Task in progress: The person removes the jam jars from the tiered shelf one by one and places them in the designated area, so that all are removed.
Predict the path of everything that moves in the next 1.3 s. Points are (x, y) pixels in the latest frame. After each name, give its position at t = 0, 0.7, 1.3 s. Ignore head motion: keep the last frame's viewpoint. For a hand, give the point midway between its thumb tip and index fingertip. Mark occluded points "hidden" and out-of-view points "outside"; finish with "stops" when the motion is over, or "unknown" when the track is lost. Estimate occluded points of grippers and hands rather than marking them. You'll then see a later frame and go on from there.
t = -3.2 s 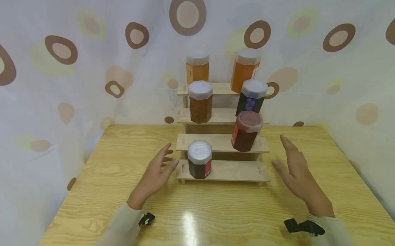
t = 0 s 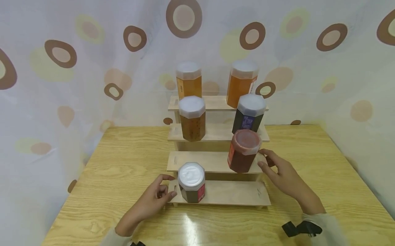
right hand: (260, 155) (272, 93) (242, 75)

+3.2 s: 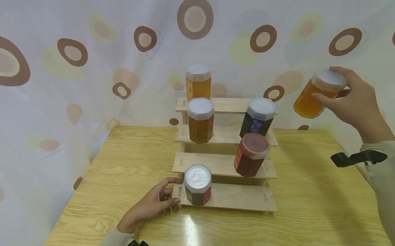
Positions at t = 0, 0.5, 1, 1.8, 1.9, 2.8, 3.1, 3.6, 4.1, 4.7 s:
orange jam jar: (318, 94) (318, 122) (310, 140) (305, 148) stops
right hand: (322, 82) (320, 112) (312, 130) (307, 138) (307, 139) (315, 125) (316, 119) (309, 99) (287, 73) (237, 68)

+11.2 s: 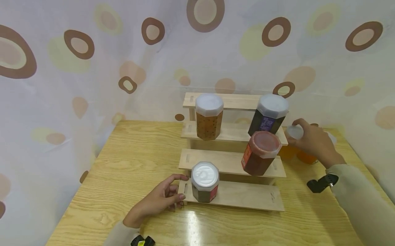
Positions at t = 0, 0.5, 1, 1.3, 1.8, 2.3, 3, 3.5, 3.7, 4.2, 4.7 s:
dark jam jar with purple label: (268, 116) (268, 116) (268, 116) (268, 116) (268, 116) (268, 116) (268, 116) (268, 116) (268, 116) (271, 116) (284, 112)
right hand: (291, 131) (290, 133) (290, 132) (293, 128) (298, 109) (295, 103) (272, 109) (267, 113) (266, 112) (269, 110) (283, 106)

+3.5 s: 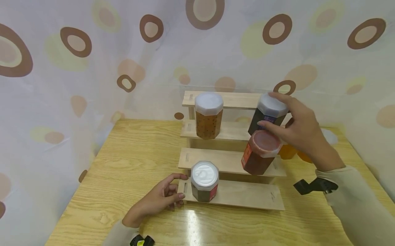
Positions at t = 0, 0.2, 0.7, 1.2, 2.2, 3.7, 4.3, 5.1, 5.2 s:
dark jam jar with purple label: (268, 115) (268, 115) (271, 114) (284, 111) (334, 125) (330, 162) (330, 166) stops
right hand: (268, 112) (267, 111) (270, 109) (284, 105) (336, 114) (332, 153) (332, 157) stops

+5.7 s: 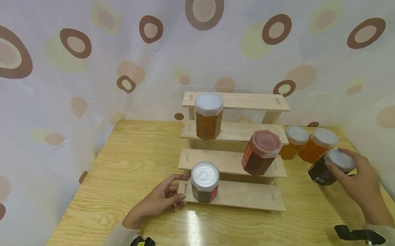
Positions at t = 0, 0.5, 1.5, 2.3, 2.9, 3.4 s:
right hand: (333, 155) (346, 146) (299, 117) (257, 102) (224, 100) (212, 106)

